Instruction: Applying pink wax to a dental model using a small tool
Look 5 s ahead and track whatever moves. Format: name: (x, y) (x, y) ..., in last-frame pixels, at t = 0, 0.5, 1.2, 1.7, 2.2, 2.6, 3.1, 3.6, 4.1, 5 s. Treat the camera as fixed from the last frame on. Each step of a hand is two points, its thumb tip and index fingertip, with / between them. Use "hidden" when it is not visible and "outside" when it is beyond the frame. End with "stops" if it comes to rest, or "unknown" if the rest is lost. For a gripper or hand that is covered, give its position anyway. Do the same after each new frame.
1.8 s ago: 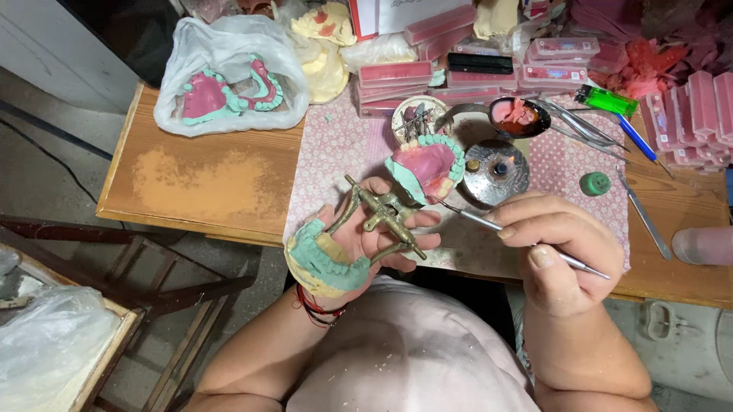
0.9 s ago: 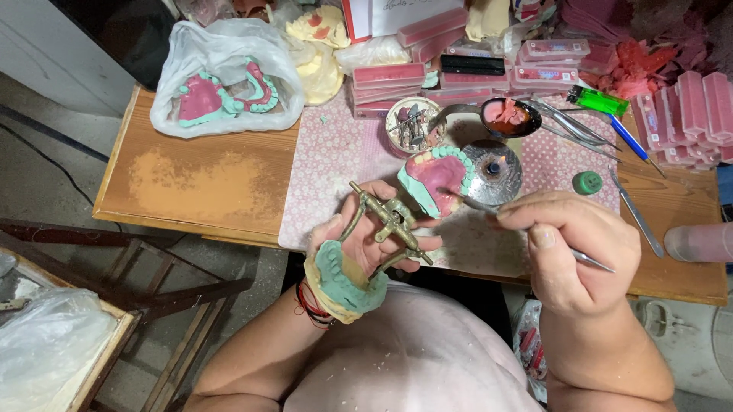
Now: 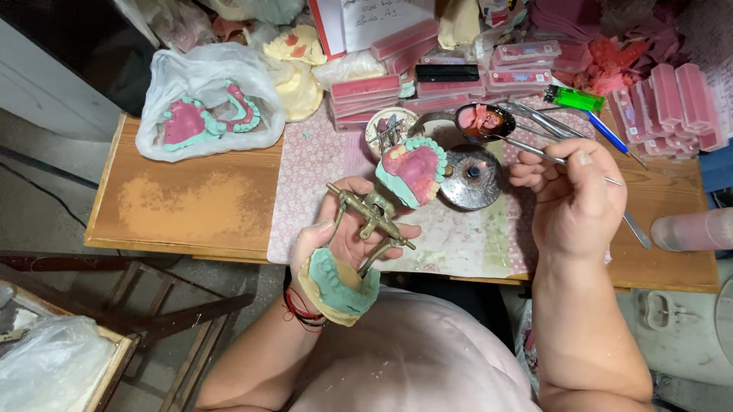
slim metal wax spatula: (552, 158) (528, 196) (506, 229) (496, 218) (494, 217) (554, 159) (557, 156) (501, 211) (498, 221) (505, 228)
left hand: (331, 199)/(367, 190) (344, 220)/(369, 196) (339, 217)/(365, 193) (336, 214)/(365, 195) (340, 220)/(368, 195) (341, 215)/(368, 195) (341, 220)/(371, 192) (350, 215)/(372, 196) (344, 214)/(372, 195) (340, 211)/(365, 193)
right hand: (574, 153)/(553, 151) (559, 196)/(533, 194) (528, 237)/(501, 228) (519, 226)/(491, 214) (515, 221)/(487, 213) (583, 154)/(558, 154) (573, 149)/(555, 149) (520, 215)/(495, 210) (520, 226)/(493, 220) (527, 234)/(499, 227)

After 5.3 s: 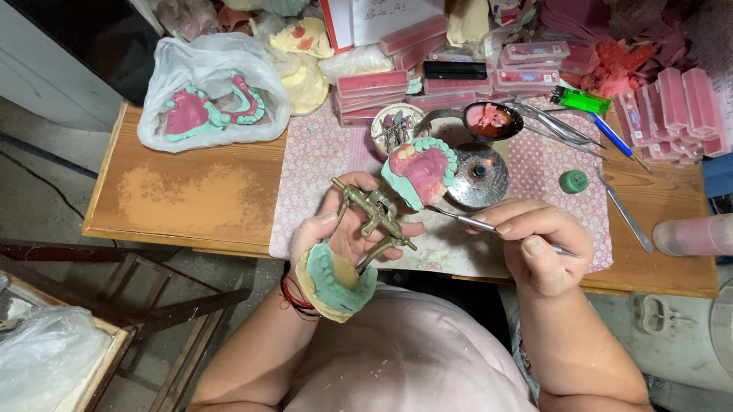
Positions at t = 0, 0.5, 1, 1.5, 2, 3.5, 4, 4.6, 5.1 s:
slim metal wax spatula: (505, 231) (504, 228) (503, 221) (538, 185) (541, 188) (494, 225) (482, 249) (485, 226) (493, 223)
left hand: (341, 200)/(370, 189) (332, 187)/(369, 185) (334, 210)/(367, 180) (329, 205)/(366, 180) (328, 205)/(366, 182) (326, 204)/(365, 179) (329, 205)/(367, 181) (325, 204)/(366, 181) (322, 205)/(364, 183)
right hand: (527, 243)/(505, 233) (526, 236)/(504, 229) (531, 230)/(507, 222) (552, 181)/(539, 181) (555, 186)/(542, 184) (514, 236)/(498, 226) (488, 267)/(475, 254) (504, 236)/(484, 227) (510, 236)/(495, 224)

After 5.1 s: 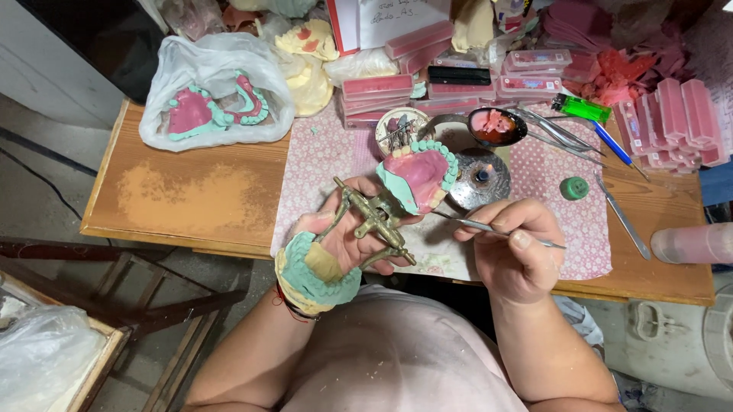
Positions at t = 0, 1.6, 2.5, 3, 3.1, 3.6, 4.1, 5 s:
brass dental articulator with green models and pink wax: (373, 219) (373, 237) (362, 167) (363, 168) (364, 168) (376, 173) stops
slim metal wax spatula: (498, 230) (487, 236) (579, 169) (563, 165) (563, 164) (520, 224) (512, 244) (513, 257)
left hand: (328, 209)/(369, 187) (376, 277)/(369, 202) (382, 173)/(381, 151) (392, 167)/(387, 144) (391, 169)/(388, 146) (397, 177)/(398, 162) stops
right hand: (514, 243)/(500, 231) (422, 287)/(482, 250) (589, 170)/(578, 143) (571, 159)/(555, 154) (572, 160)/(555, 155) (537, 224)/(519, 219) (521, 246)/(504, 241) (518, 264)/(498, 259)

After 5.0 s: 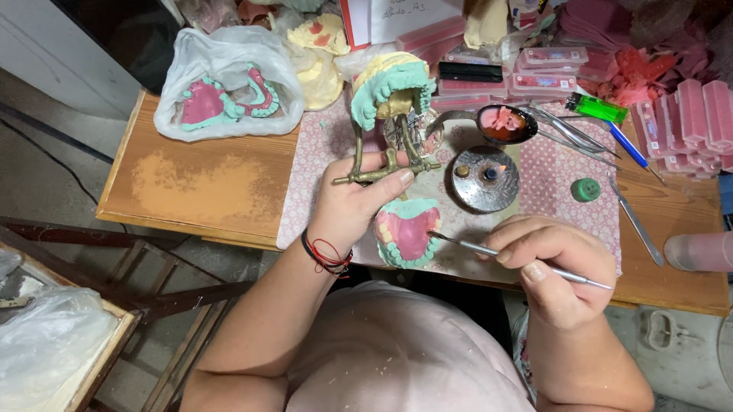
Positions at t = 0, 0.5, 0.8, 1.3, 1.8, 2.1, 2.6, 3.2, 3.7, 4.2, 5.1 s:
slim metal wax spatula: (521, 260) (522, 268) (523, 264) (524, 263) (578, 184) (591, 159) (566, 176) (514, 226) (496, 220) stops
left hand: (408, 177)/(410, 160) (410, 180)/(413, 162) (408, 180)/(413, 165) (409, 182)/(413, 165) (408, 181)/(411, 161) (413, 185)/(410, 165) (417, 192)/(422, 176) stops
right hand: (526, 266)/(506, 260) (529, 280)/(501, 277) (531, 271)/(506, 267) (534, 273)/(510, 269) (581, 180)/(562, 170) (610, 152)/(582, 151) (604, 170)/(571, 172) (546, 224)/(518, 223) (533, 219)/(506, 218) (527, 223)/(497, 222) (533, 223)/(500, 221)

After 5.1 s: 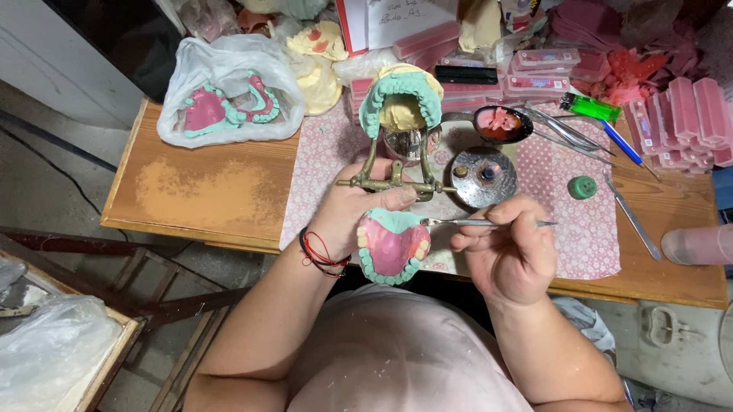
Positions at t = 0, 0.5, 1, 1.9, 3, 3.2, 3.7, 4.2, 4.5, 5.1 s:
slim metal wax spatula: (489, 222) (480, 228) (483, 227) (545, 198) (554, 192) (559, 191) (567, 161) (517, 224) (509, 227) (519, 243)
left hand: (421, 194)/(416, 177) (416, 193)/(413, 176) (419, 191)/(414, 175) (410, 184)/(407, 166) stops
right hand: (530, 221)/(498, 220) (513, 219)/(489, 221) (520, 221)/(494, 221) (567, 197)/(539, 192) (569, 182)/(548, 186) (578, 182)/(556, 185) (583, 152)/(562, 152) (549, 220)/(519, 222) (538, 228)/(508, 228) (530, 247)/(504, 238)

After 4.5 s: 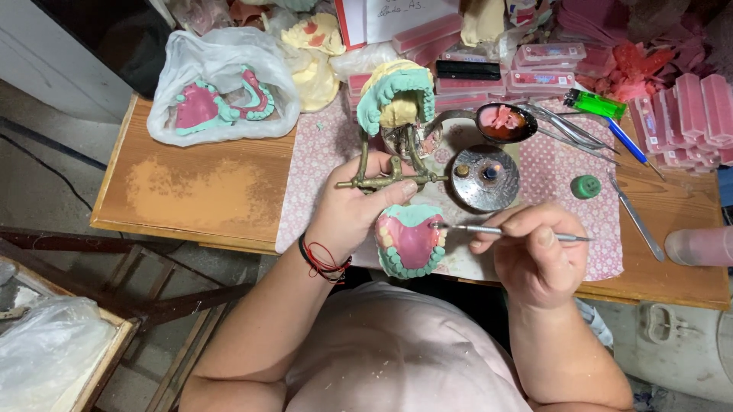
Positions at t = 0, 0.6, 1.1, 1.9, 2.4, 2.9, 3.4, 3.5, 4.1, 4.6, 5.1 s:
brass dental articulator with green models and pink wax: (393, 181) (393, 181) (393, 181) (393, 180) (392, 183) (391, 180) (390, 181) (390, 181) (385, 177) stops
slim metal wax spatula: (511, 231) (521, 248) (523, 253) (526, 251) (521, 252) (517, 260) (517, 261) (518, 257) (580, 180) (571, 164) (521, 241)
left hand: (415, 185)/(410, 170) (411, 188)/(409, 174) (411, 188)/(411, 174) (410, 188)/(410, 174) (411, 189)/(411, 176) (414, 184)/(408, 169) (412, 186)/(408, 169) (411, 184)/(407, 170) (405, 184)/(403, 169) (397, 176)/(394, 163) (398, 176)/(397, 160)
right hand: (541, 232)/(509, 231) (532, 253)/(505, 243) (524, 261)/(498, 249) (532, 264)/(507, 248) (533, 267)/(505, 248) (531, 282)/(498, 257) (533, 285)/(499, 257) (538, 282)/(504, 253) (593, 181)/(569, 178) (588, 158)/(566, 158) (535, 245)/(510, 238)

